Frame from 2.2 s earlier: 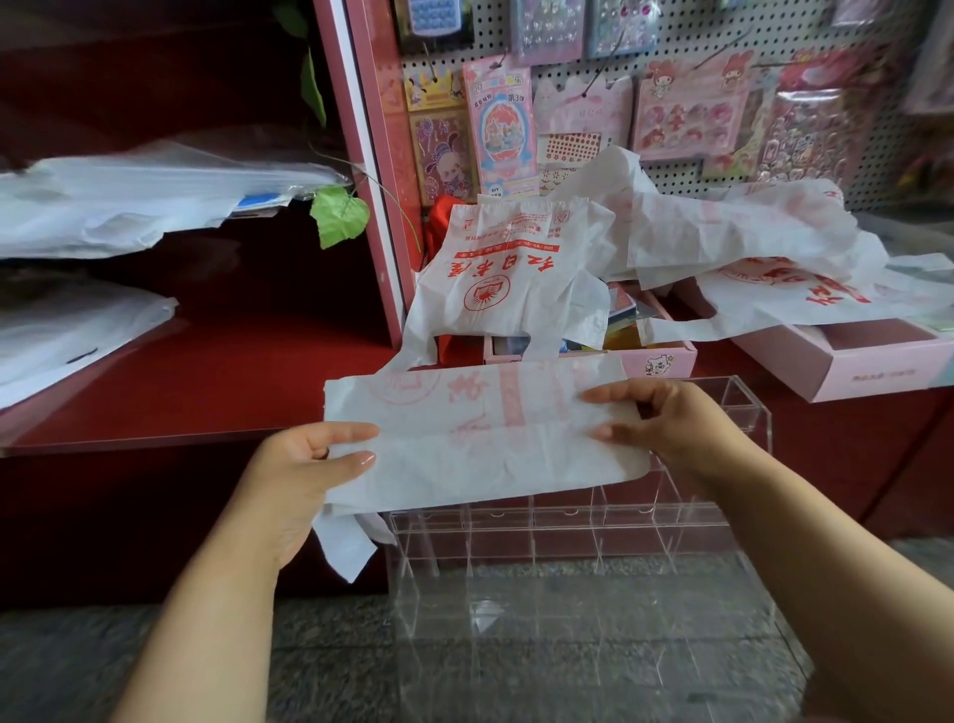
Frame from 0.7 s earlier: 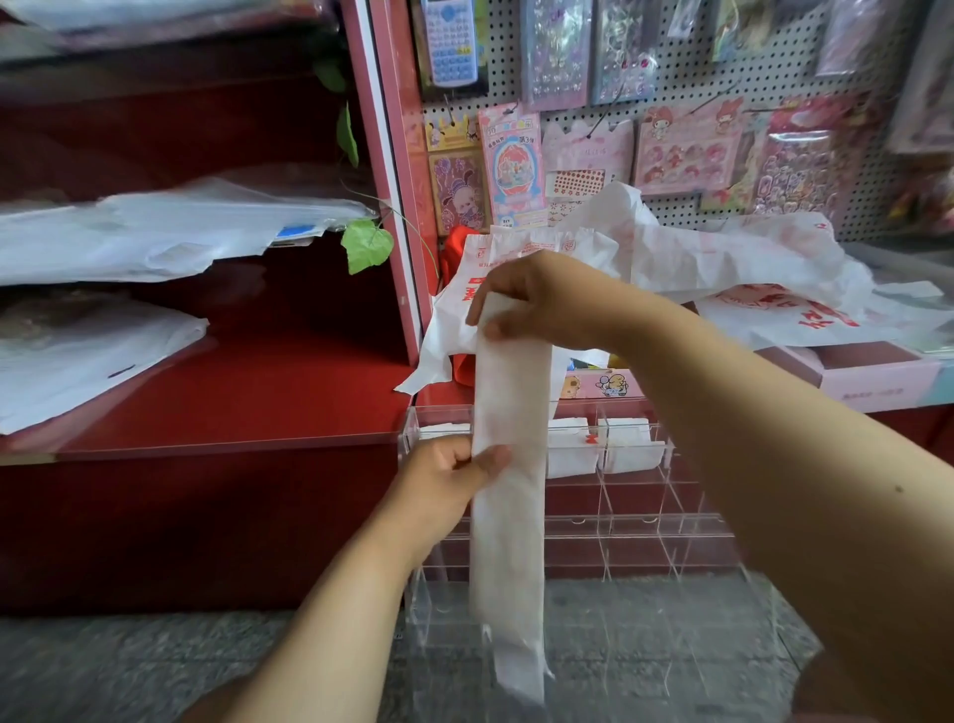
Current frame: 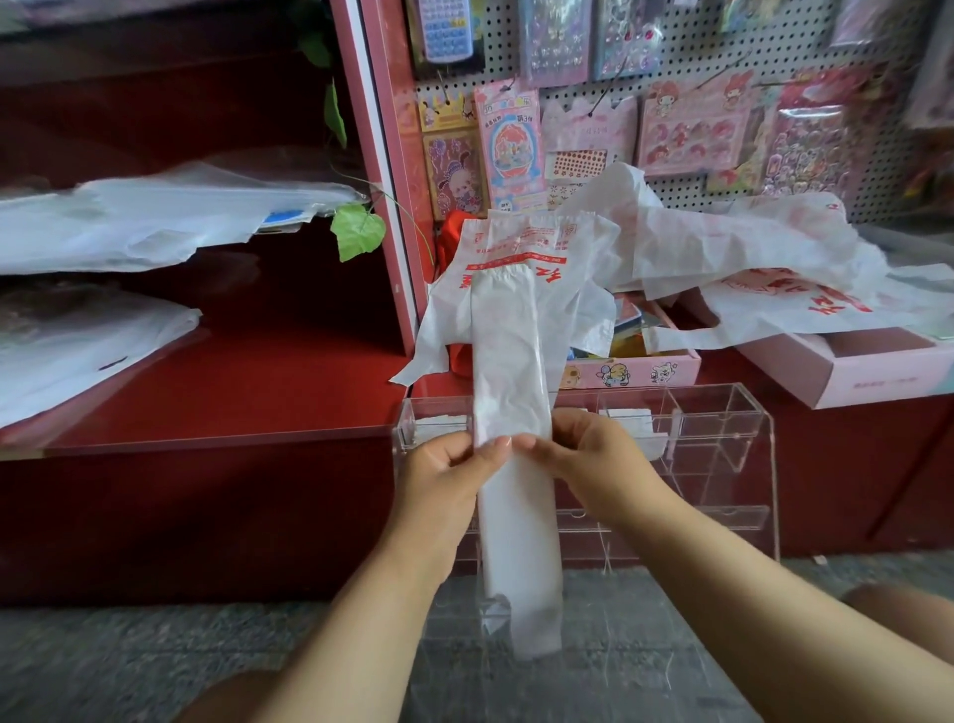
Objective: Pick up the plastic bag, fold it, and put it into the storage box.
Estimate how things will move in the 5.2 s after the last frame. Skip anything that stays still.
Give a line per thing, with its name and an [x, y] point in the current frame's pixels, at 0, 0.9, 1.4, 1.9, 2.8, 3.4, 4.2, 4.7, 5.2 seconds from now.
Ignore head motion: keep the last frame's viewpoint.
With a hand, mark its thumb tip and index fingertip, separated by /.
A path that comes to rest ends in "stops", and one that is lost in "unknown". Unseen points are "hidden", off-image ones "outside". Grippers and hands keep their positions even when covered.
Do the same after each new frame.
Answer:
white plastic bag with red print: [514, 455] [529, 496] [535, 501] [518, 490] [530, 471] [484, 444] [494, 455] [503, 461] [511, 426]
left hand: [516, 433]/[515, 445] [494, 434]/[515, 415] [503, 424]/[513, 428] [468, 415]/[471, 413] [516, 474]/[522, 468] [472, 445]/[476, 438] [503, 461]/[499, 477] [497, 463]/[498, 463] [505, 448]/[512, 434]
right hand: [514, 432]/[515, 448] [533, 416]/[547, 438] [533, 418]/[545, 437] [505, 453]/[499, 463] [552, 399]/[559, 425] [539, 437]/[504, 506] [514, 487]/[531, 448] [516, 463]/[525, 476] [529, 456]/[525, 460]

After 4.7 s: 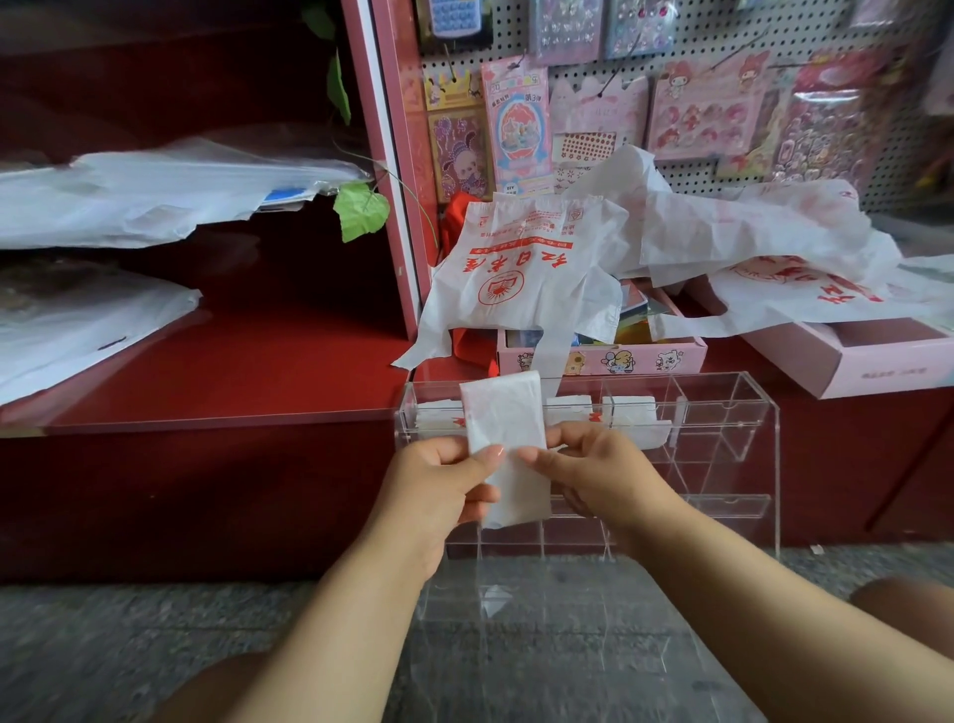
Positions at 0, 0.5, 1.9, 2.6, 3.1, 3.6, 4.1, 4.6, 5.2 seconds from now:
white plastic bag with red print: [507, 444] [517, 409] [547, 471] [658, 354] [647, 385] [644, 415] [638, 413] [638, 413] hidden
white plastic bag with red print: [522, 265] [522, 265] [522, 265] [522, 265] [522, 265] [522, 265] [522, 265] [531, 277] [510, 352]
left hand: [501, 447]/[501, 447] [509, 432]/[516, 417] [543, 448]/[532, 429] [650, 330]/[641, 328] [637, 368]/[630, 366] [634, 385]/[620, 402] [578, 344]/[568, 335] [570, 326]/[567, 334] [525, 439]/[545, 449]
right hand: [520, 447]/[528, 460] [533, 440]/[529, 444] [555, 435]/[552, 448] [667, 327]/[670, 329] [652, 362]/[659, 361] [647, 390]/[654, 401] [655, 365]/[676, 390] [611, 351]/[609, 362] [578, 368]/[571, 373]

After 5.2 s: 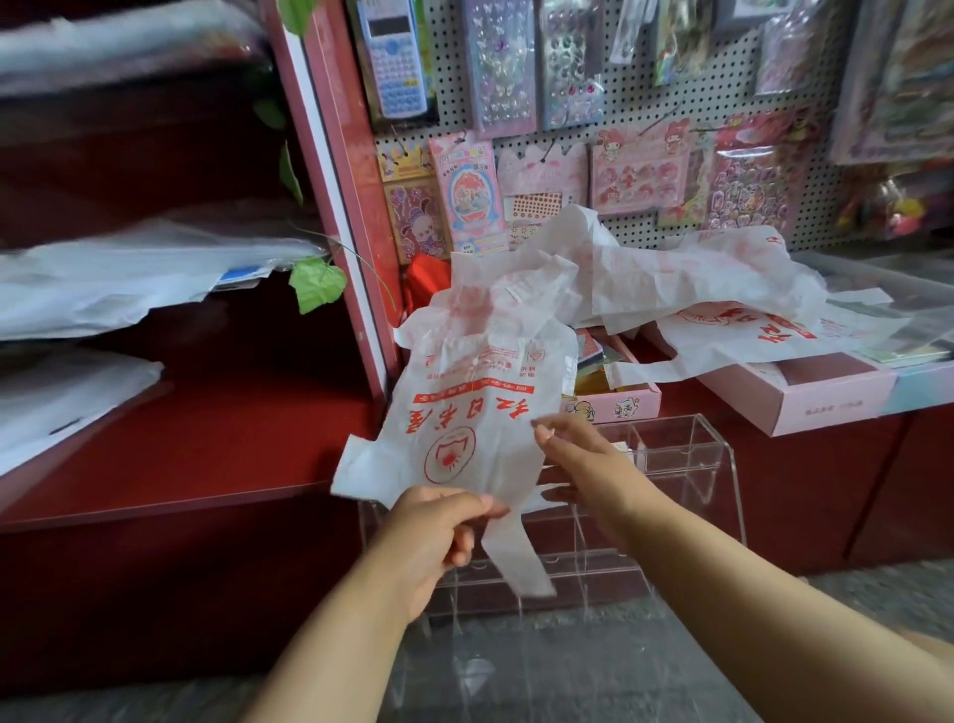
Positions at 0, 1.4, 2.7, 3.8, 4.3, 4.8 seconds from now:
white plastic bag with red print: [471, 413] [474, 517] [476, 513] [485, 527] [478, 511] [482, 505]
left hand: [486, 505]/[505, 515] [403, 575]/[421, 529] [337, 512]/[338, 487] [338, 492]/[328, 490] [359, 530]/[367, 512] [379, 541]/[377, 511]
right hand: [533, 429]/[528, 433] [559, 471]/[575, 440] [597, 468]/[587, 440] [574, 472]/[595, 446] [587, 479]/[582, 474] [591, 483]/[580, 460]

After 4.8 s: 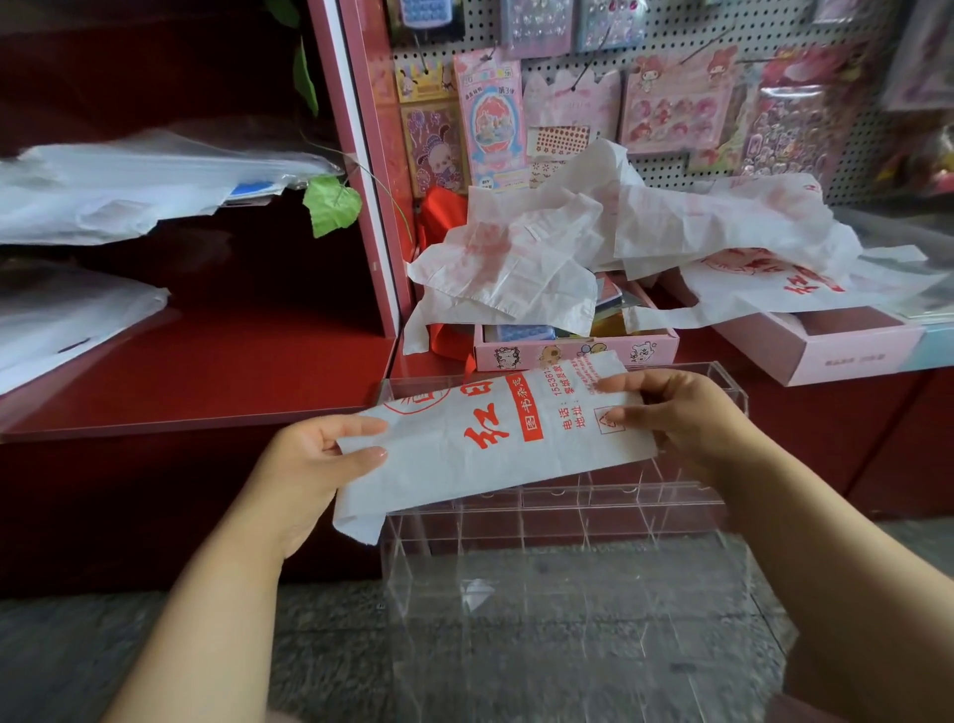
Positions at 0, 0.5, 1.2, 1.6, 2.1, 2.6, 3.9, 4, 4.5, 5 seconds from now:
white plastic bag with red print: [495, 435] [495, 417] [503, 412] [502, 459] [497, 430] [505, 439] [517, 490] [519, 491] [496, 476] [484, 422]
left hand: [396, 458]/[394, 431] [385, 446]/[393, 427] [418, 480]/[411, 478] [479, 422]/[499, 423] [476, 402]/[485, 425] [497, 432]/[500, 419] [489, 430]/[502, 407] [490, 433]/[502, 409] [478, 427]/[466, 399] [485, 445]/[486, 443]
right hand: [607, 417]/[597, 394] [605, 412]/[603, 389] [597, 280]/[599, 292] [496, 258]/[488, 270] [499, 426]/[504, 431] [506, 412]/[502, 435] [517, 420]/[529, 441] [517, 418]/[532, 439] [494, 478]/[494, 452] [495, 488]/[495, 469]

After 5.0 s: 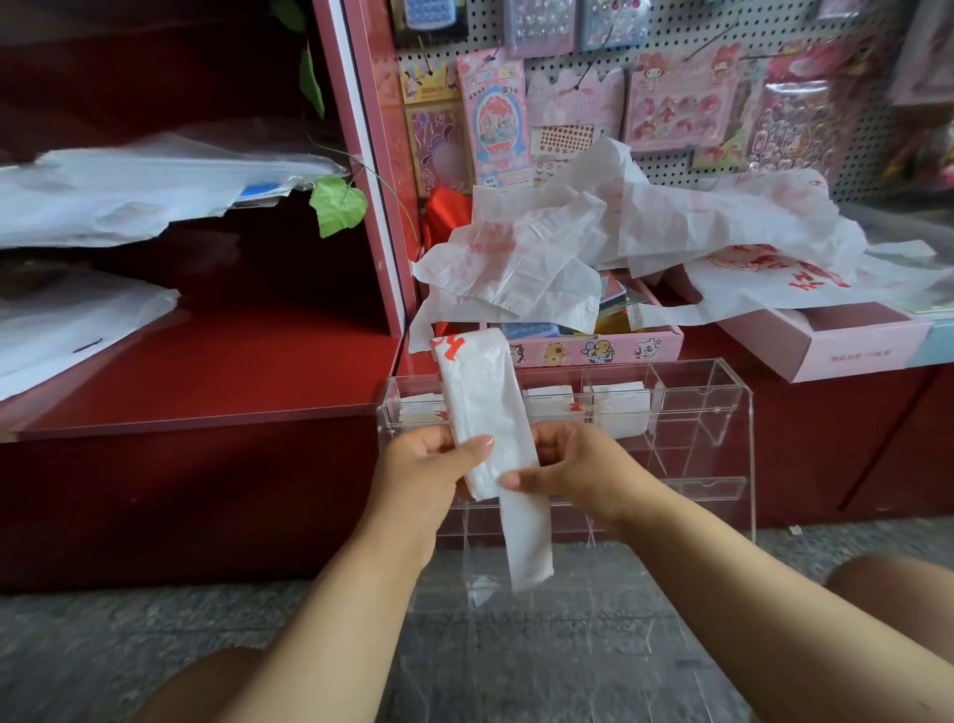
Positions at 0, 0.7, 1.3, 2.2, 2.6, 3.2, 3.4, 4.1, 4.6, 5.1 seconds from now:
white plastic bag with red print: [489, 417] [471, 413] [486, 427] [504, 452] [505, 416] [515, 423] [524, 430] [519, 459] [560, 452] [634, 401]
left hand: [490, 440]/[491, 438] [470, 437]/[471, 433] [487, 452]/[488, 445] [505, 463]/[493, 435] [493, 445]/[505, 445] [498, 441]/[506, 457] [518, 446]/[497, 478] [510, 431]/[503, 426] [540, 420]/[539, 427] [612, 378]/[610, 381]
right hand: [499, 483]/[500, 464] [518, 482]/[498, 484] [507, 475]/[497, 448] [508, 456]/[520, 468] [516, 446]/[525, 456] [530, 424]/[542, 449] [541, 421]/[544, 432] [523, 440]/[539, 412] [566, 415]/[572, 429] [636, 366]/[647, 372]

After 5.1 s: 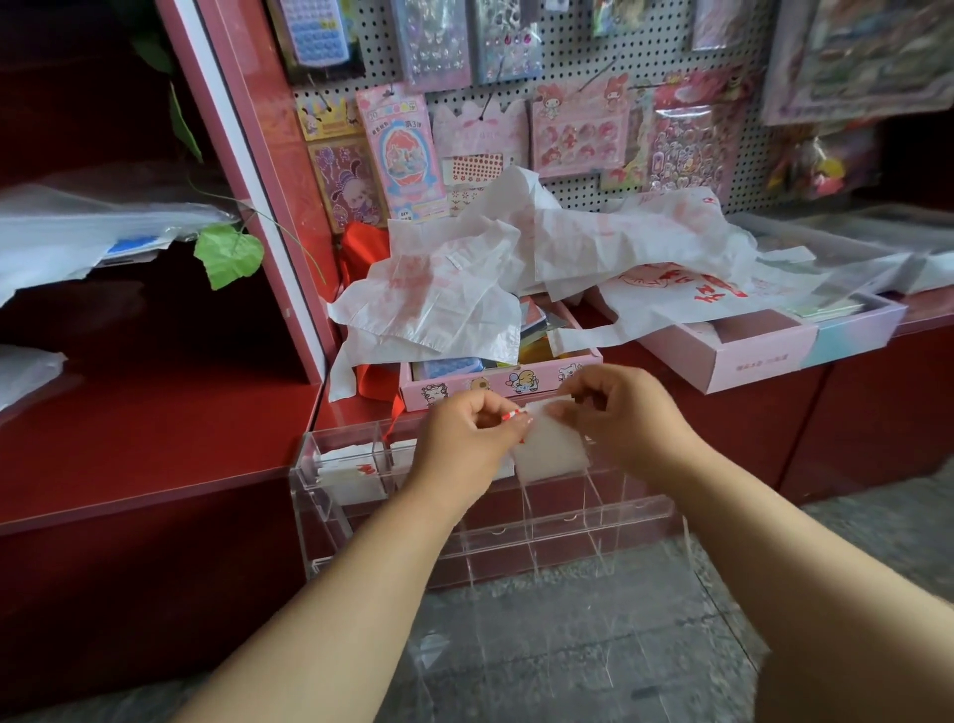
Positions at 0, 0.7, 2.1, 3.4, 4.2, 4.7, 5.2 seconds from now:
white plastic bag with red print: [549, 441] [625, 386] [604, 414] [604, 414] [604, 414] hidden hidden
crumpled white plastic bag: [434, 300] [434, 300] [434, 300] [437, 345] [421, 448] [428, 451] [402, 452]
left hand: [528, 418]/[524, 422] [612, 376]/[602, 379] [487, 341]/[485, 346] [390, 401]/[409, 410] [319, 505]/[326, 469] [310, 491]/[312, 454] [270, 484]/[262, 443]
right hand: [550, 403]/[560, 407] [627, 368]/[625, 368] [582, 377]/[596, 398] [526, 363]/[532, 383] [498, 381]/[496, 376] [505, 384]/[498, 378] [515, 390]/[498, 360]

